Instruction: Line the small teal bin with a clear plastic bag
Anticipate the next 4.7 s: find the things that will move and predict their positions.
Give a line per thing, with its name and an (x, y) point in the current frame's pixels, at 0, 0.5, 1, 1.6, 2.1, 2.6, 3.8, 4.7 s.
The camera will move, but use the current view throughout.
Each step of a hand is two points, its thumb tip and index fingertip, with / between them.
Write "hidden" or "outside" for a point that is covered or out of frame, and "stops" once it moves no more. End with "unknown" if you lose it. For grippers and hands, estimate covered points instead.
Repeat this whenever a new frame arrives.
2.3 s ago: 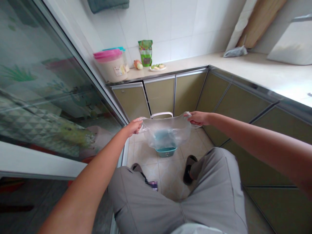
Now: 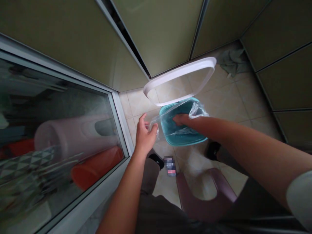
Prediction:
clear plastic bag: (178, 120) (182, 125) (182, 125) (181, 122) (181, 123) (182, 124) (179, 123) (186, 134)
white hinged rim of the teal bin: (179, 82) (179, 82) (179, 82) (179, 82) (179, 82) (179, 82) (179, 82) (186, 110)
left hand: (155, 123)/(148, 114) (166, 143)/(168, 136) (160, 146)/(163, 146) unknown

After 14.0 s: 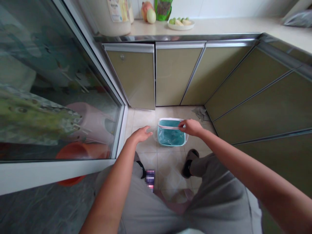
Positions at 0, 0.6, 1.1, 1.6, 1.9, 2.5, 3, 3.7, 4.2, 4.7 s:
clear plastic bag: (171, 134) (171, 134) (171, 134) (171, 133) (174, 131) (206, 172) (197, 179) (174, 153) (171, 153) (170, 153)
white hinged rim of the teal bin: (171, 127) (172, 109) (174, 109) (174, 109) (174, 109) (174, 109) (174, 109) (174, 109) (174, 109) (173, 112)
left hand: (152, 133)/(150, 128) (152, 132)/(151, 127) (154, 131)/(153, 129) (158, 131)/(154, 129) (157, 123)/(155, 123) (155, 171)/(159, 167) (146, 147)/(149, 142) (156, 135)/(157, 132) (150, 130)/(148, 127) (152, 131)/(149, 129)
right hand: (180, 129)/(179, 128) (181, 99)/(185, 101) (196, 102)/(196, 100) (188, 130)/(186, 130) (193, 125)/(193, 123) (272, 183)/(252, 175) (267, 161)/(242, 150) (191, 140)/(191, 140) (195, 127)/(196, 125) (188, 110)/(186, 107)

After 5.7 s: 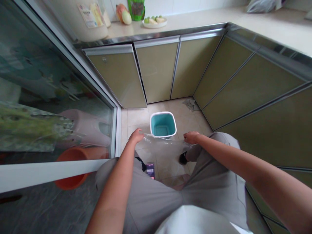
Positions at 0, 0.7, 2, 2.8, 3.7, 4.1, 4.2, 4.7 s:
clear plastic bag: (164, 146) (166, 147) (170, 133) (165, 144) stops
white hinged rim of the teal bin: (163, 125) (163, 124) (164, 122) (164, 122) (162, 122) (157, 109) (158, 105) (159, 100)
left hand: (145, 135)/(142, 131) (150, 136)/(148, 133) (121, 78)/(140, 101) (145, 132)/(143, 131) (144, 138)/(145, 134) stops
right hand: (185, 141)/(185, 139) (174, 134)/(174, 134) (222, 61)/(201, 93) (171, 135)/(170, 134) (172, 135)/(170, 136) (168, 110)/(168, 110) (167, 102)/(168, 102) (169, 91)/(171, 89)

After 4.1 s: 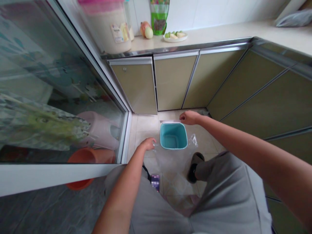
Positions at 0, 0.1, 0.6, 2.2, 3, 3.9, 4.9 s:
clear plastic bag: (174, 156) (174, 155) (173, 155) hidden (188, 138) (180, 131) (183, 139)
white hinged rim of the teal bin: (172, 122) (173, 116) (174, 112) stops
right hand: (182, 122)/(181, 122) (181, 113)/(181, 113) (184, 102)/(187, 100) unknown

